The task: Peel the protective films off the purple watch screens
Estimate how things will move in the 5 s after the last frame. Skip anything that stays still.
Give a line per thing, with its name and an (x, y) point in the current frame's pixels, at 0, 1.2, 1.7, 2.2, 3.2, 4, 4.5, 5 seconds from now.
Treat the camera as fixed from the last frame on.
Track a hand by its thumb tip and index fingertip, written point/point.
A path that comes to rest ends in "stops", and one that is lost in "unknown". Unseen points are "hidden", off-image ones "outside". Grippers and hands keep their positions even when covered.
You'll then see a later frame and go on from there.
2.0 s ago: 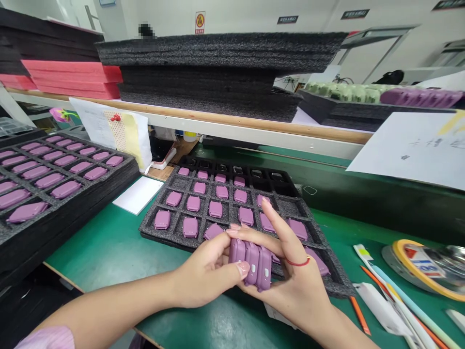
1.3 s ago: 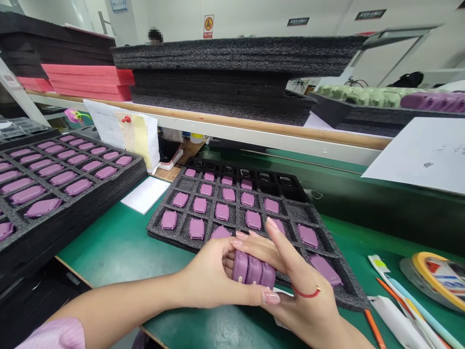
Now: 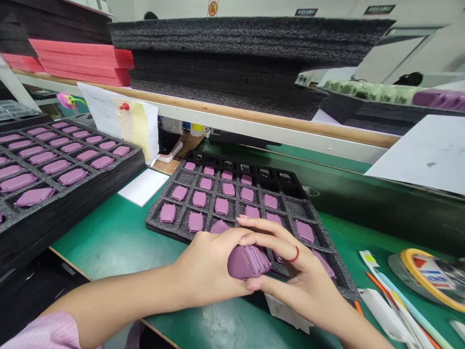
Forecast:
stack of purple watches: (248, 262) (247, 276) (246, 269) (245, 263) (264, 267) (253, 263) (243, 255) (244, 259)
left hand: (264, 283)/(258, 242) (255, 298)/(263, 265) unknown
right hand: (243, 275)/(239, 244) (302, 205)/(303, 198) (324, 197)/(330, 191) (324, 175)/(326, 174) (247, 278)/(278, 195) (279, 344)/(275, 220) (245, 271)/(256, 266) (249, 271)/(254, 274)

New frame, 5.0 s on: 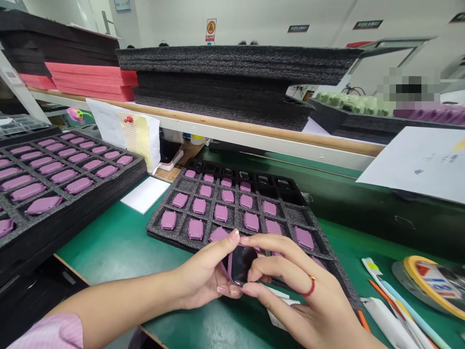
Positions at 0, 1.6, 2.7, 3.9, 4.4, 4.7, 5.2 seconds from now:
stack of purple watches: (240, 265) (234, 268) (235, 273) (245, 262) (243, 261) (243, 260) (242, 264)
purple watch: (243, 265) (241, 269) (269, 232) (264, 232) stops
left hand: (244, 229)/(256, 269) (241, 232)/(251, 271) (249, 230)/(249, 278) (239, 224)/(266, 262) (235, 222)/(265, 259) (236, 222)/(263, 263) (233, 218)/(251, 256)

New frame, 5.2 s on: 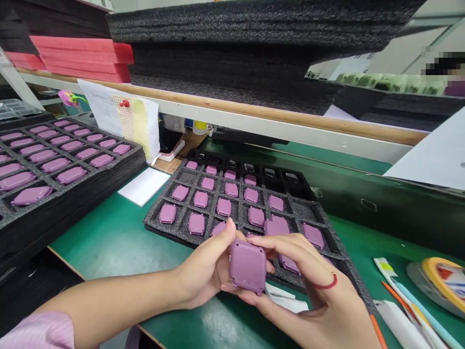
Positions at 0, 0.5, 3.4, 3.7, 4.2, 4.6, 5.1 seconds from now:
stack of purple watches: (248, 267) (284, 223) hidden hidden hidden hidden hidden
stack of purple watches: hidden hidden (245, 159) (252, 243) (267, 272) stops
left hand: (239, 215)/(258, 256) (265, 241)/(256, 275) unknown
right hand: (241, 276)/(247, 240) (277, 232)/(275, 210) (240, 163)/(242, 151) (244, 250)/(239, 214) (244, 276)/(247, 239) stops

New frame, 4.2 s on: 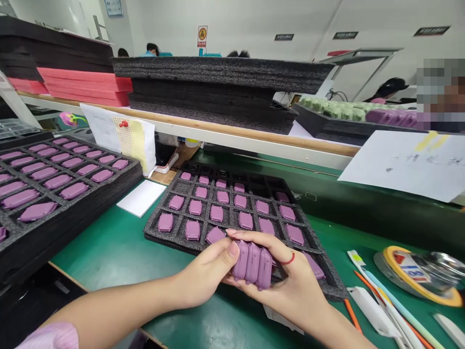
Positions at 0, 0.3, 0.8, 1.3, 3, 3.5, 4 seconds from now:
stack of purple watches: (252, 264) (252, 264) (251, 264) (246, 265) (237, 256) stops
left hand: (242, 241)/(252, 261) (244, 242)/(246, 263) (243, 240)/(253, 255) (275, 302)/(257, 278) unknown
right hand: (235, 271)/(235, 237) (233, 272)/(235, 236) (234, 273)/(234, 236) (230, 282)/(228, 239) (226, 287)/(218, 234) (225, 285)/(218, 235) (227, 289)/(223, 226)

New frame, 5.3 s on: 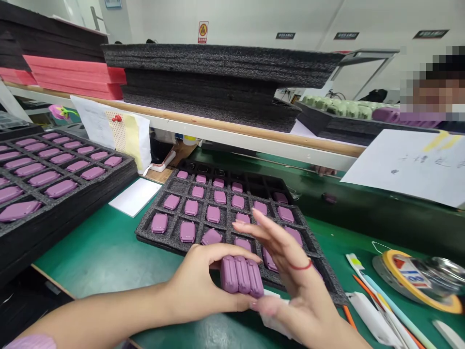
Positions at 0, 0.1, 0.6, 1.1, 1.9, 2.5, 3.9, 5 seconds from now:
stack of purple watches: (241, 275) (243, 280) (247, 284) (247, 271) (242, 275) (246, 275) (245, 277) (224, 264)
left hand: (271, 310)/(259, 262) (271, 312)/(261, 265) (260, 301)/(271, 268) (269, 314)/(263, 269) (264, 285)/(254, 269) (243, 244)/(245, 280) (257, 306)/(263, 251) (226, 231)/(244, 261)
right hand: (252, 298)/(255, 214) (275, 258)/(261, 209) (233, 301)/(240, 214) (232, 287)/(257, 215) (232, 278)/(256, 219) (225, 287)/(252, 212) (223, 289)/(242, 214) (233, 283)/(242, 278)

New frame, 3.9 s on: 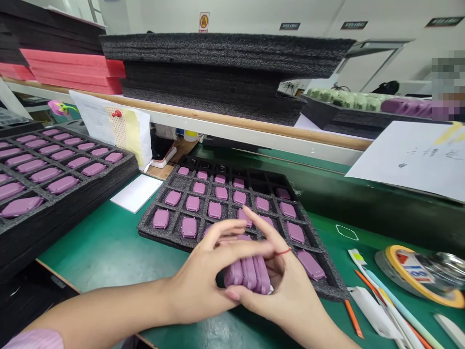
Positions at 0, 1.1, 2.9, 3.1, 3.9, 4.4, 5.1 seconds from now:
stack of purple watches: (247, 271) (225, 258) (224, 264) (225, 262) (218, 256) (222, 251) (230, 260)
purple watch: hidden (234, 258) (234, 266) (232, 264) (253, 242) (260, 232) (258, 233)
clear protective film: hidden hidden hidden hidden hidden (227, 250) (238, 249)
left hand: (259, 300)/(265, 245) (228, 225)/(246, 256) (226, 231)/(245, 256) (226, 230)/(241, 257) (234, 234)/(234, 248) (223, 220)/(242, 248) (225, 223)/(243, 254)
right hand: (224, 283)/(244, 209) (235, 277)/(244, 272) unknown

